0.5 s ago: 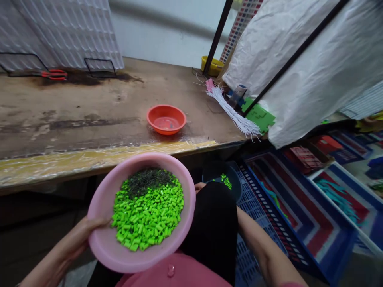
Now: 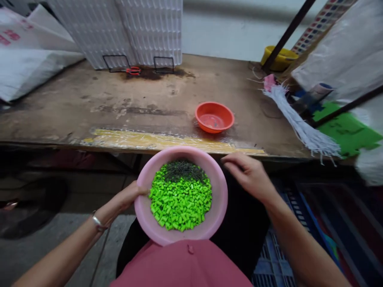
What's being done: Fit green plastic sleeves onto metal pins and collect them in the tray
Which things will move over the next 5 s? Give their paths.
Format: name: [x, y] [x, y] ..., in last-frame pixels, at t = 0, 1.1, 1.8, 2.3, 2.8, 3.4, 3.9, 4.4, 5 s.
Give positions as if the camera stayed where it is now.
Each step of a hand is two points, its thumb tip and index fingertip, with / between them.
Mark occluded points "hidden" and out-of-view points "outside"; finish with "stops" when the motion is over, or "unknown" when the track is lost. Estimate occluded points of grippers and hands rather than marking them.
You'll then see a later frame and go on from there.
dark metal pin: hidden hidden [188, 190] [187, 189] [185, 190] [190, 190] [187, 193] [185, 196] [183, 201]
right hand: [229, 167]/[225, 165] [182, 184]/[180, 190] [194, 191]/[188, 193] [194, 190]/[188, 191] [189, 191]/[184, 193] [193, 192]/[189, 191] [191, 194]/[187, 194] [188, 197]/[185, 196] [187, 203]/[180, 205]

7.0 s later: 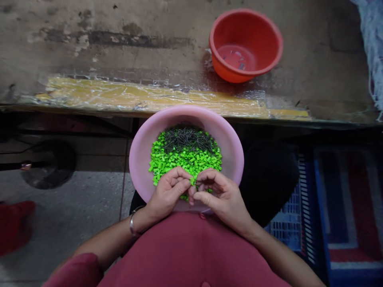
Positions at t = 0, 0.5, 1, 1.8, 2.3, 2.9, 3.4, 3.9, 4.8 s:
dark metal pin: hidden hidden hidden [200, 170] hidden hidden [200, 176] [195, 171] [192, 171]
left hand: [191, 181]/[190, 181] [159, 171]/[160, 171] [166, 177]/[162, 183] [184, 176]/[187, 173] unknown

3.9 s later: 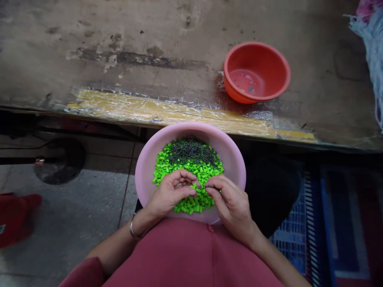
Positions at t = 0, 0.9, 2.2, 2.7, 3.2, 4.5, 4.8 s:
green plastic sleeve: [194, 186] [199, 184] [196, 205] [197, 205] [198, 206] [206, 204] [207, 208]
dark metal pin: [205, 187] [202, 186] hidden hidden hidden hidden [210, 210]
left hand: [198, 191]/[195, 180] [203, 185]/[198, 181] [197, 204]/[193, 205] [199, 203]/[193, 204] [199, 205]/[193, 207] [204, 207]/[200, 207] [203, 208]/[200, 203]
right hand: [210, 188]/[205, 190] [204, 186]/[200, 189] [195, 207]/[200, 213] [195, 210]/[202, 215] [196, 211]/[203, 215] [207, 210]/[209, 208] [216, 217]/[208, 216]

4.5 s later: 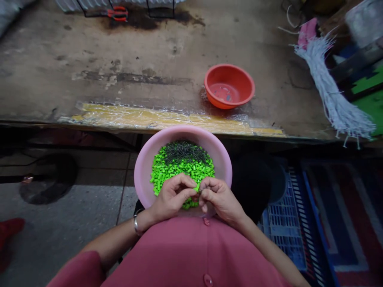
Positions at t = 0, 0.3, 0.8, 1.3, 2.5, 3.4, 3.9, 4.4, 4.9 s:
green plastic sleeve: [197, 188] [198, 190] [199, 191] [275, 177] hidden hidden hidden hidden hidden
left hand: [196, 190]/[193, 190] [195, 190]/[193, 189] [202, 196]/[197, 191] [167, 172]/[167, 174] [165, 175]/[173, 175] unknown
right hand: [198, 192]/[201, 192] [206, 195]/[199, 195] [202, 195]/[200, 198] [278, 172]/[277, 176] [181, 179]/[183, 184] unknown

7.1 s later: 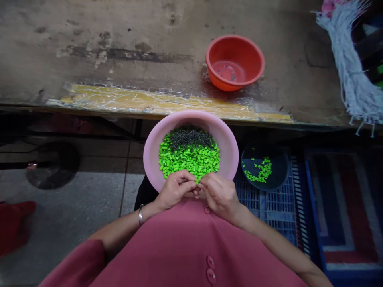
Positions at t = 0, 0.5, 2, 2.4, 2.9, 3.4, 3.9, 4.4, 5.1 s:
green plastic sleeve: [197, 183] [206, 186] hidden hidden hidden hidden hidden hidden hidden
left hand: [200, 183]/[195, 185] [204, 189]/[202, 192] [180, 163]/[180, 166] [177, 163]/[176, 165] [178, 168]/[178, 170] [181, 176]/[183, 177] [191, 175]/[191, 169] [191, 175]/[190, 170] [195, 173]/[195, 172]
right hand: [203, 185]/[200, 191] [209, 184]/[212, 195] [270, 161]/[271, 156] [185, 162]/[183, 165] [192, 168]/[190, 170] [196, 174]/[194, 174] [201, 174]/[198, 177] [201, 176]/[196, 177] [200, 177]/[194, 178]

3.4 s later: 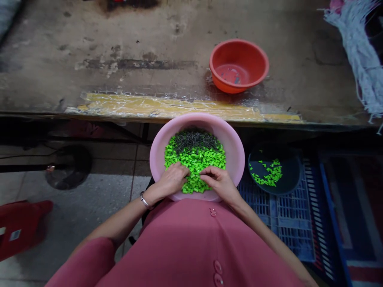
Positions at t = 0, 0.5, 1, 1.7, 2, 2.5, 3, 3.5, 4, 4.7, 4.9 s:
green plastic sleeve: hidden [195, 173] [197, 175] [198, 177] [198, 182] [198, 183] [200, 188] [200, 184] [199, 187] [201, 185] [203, 185]
dark metal pin: [200, 174] [204, 174] [202, 175] [202, 177] [201, 182] [201, 185] [202, 187] [203, 184] [201, 187] hidden hidden
left hand: [186, 178]/[188, 179] [196, 176]/[196, 171] [195, 177]/[195, 171] [200, 174]/[200, 173] [198, 175]/[194, 181] [197, 179]/[195, 184] [202, 182]/[198, 187] [198, 178]/[194, 182] [198, 184]/[197, 187] [202, 183]/[199, 184] [201, 184]/[199, 188]
right hand: [201, 176]/[199, 175] [206, 176]/[202, 179] [205, 178]/[200, 178] [204, 179]/[199, 179] [204, 184]/[199, 182] [205, 187]/[201, 190] [207, 188]/[204, 193] [207, 185]/[201, 187] [206, 189]/[201, 192] [208, 186]/[204, 192] [207, 184]/[205, 190]

